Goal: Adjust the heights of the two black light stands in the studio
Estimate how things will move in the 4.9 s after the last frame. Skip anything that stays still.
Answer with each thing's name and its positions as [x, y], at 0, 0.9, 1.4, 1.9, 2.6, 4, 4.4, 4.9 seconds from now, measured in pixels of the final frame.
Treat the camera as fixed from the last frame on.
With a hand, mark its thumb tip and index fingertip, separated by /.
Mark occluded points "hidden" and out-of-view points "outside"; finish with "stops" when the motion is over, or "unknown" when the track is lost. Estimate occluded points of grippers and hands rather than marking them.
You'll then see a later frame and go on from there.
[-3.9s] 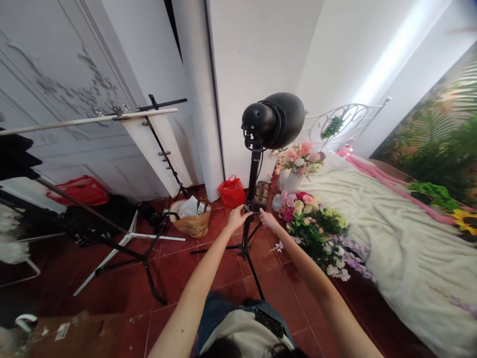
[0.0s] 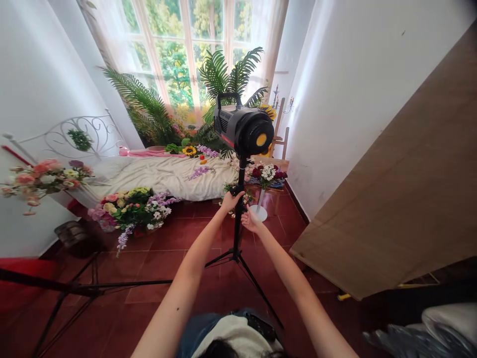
black light stand with boxy LED lamp: [241, 191] [240, 195] [240, 193] [240, 191] [244, 158] [243, 159] stops
left hand: [244, 192]/[243, 193] [245, 193]/[242, 195] [245, 192]/[243, 194] [238, 203]/[238, 198] [249, 194]/[247, 196] stops
right hand: [247, 205]/[249, 215] [245, 213]/[250, 213] [245, 211]/[251, 212] [236, 199]/[240, 194] [232, 148]/[237, 151] [248, 209]/[246, 212] [246, 211]/[249, 213] [249, 206]/[247, 213]

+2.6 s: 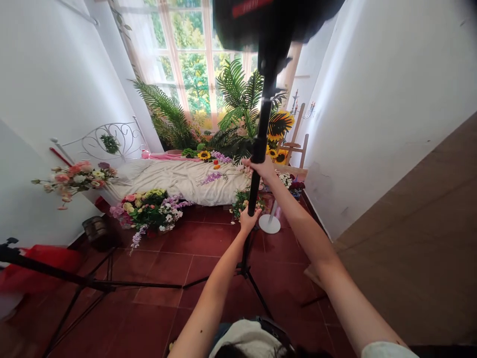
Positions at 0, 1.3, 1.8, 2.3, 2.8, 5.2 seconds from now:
black light stand with boxy LED lamp: [257, 169] [256, 170] [254, 172] [254, 173] [255, 171] [118, 318]
left hand: [261, 211]/[258, 212] [258, 209]/[256, 208] [258, 209]/[256, 209] [259, 209]/[257, 209] [259, 209]/[256, 209] outside
right hand: [243, 162]/[249, 165] [259, 227]/[256, 231] [257, 231]/[260, 233] [260, 224]/[257, 232] [259, 223]/[259, 231] unknown

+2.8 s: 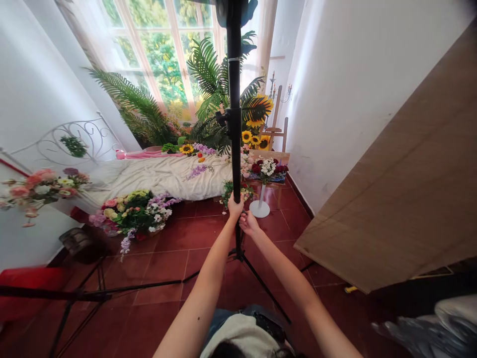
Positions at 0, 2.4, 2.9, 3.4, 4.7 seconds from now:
black light stand with round reflector lamp: [26, 292] [26, 292] [26, 292] [26, 292] outside
black light stand with boxy LED lamp: [236, 159] [112, 324] hidden hidden hidden
left hand: [243, 195]/[241, 196] outside unknown

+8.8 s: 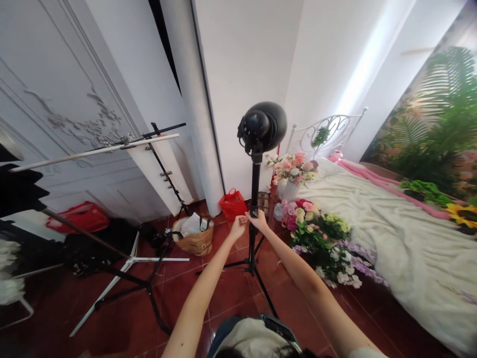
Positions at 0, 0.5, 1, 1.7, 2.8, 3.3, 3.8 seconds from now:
black light stand with round reflector lamp: [254, 204] [257, 165] [256, 176] stops
left hand: [248, 221]/[247, 216] [262, 215]/[259, 220] [262, 217]/[258, 221] stops
right hand: [246, 212]/[248, 216] [244, 166]/[249, 171] [244, 179]/[249, 183] [265, 224]/[262, 217] unknown

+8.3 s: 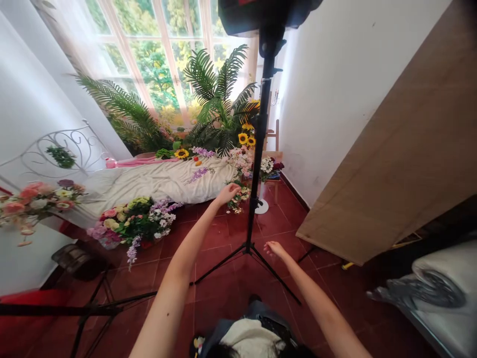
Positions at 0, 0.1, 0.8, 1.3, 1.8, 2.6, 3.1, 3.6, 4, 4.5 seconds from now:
black light stand with boxy LED lamp: [257, 164] [257, 164] [261, 156] [260, 155] [257, 174] [257, 183] stops
left hand: [240, 190]/[239, 189] [255, 176]/[250, 173] [279, 129]/[274, 136] [277, 132]/[273, 138] [267, 173]/[265, 177] [265, 187]/[263, 190] stops
right hand: [267, 242]/[266, 246] [268, 228]/[266, 234] [264, 196]/[269, 205] [263, 202]/[266, 204] [267, 202]/[267, 201] [264, 201]/[267, 202] [266, 200]/[265, 203] [267, 197]/[266, 205] [266, 198]/[265, 205] [265, 201]/[266, 203]

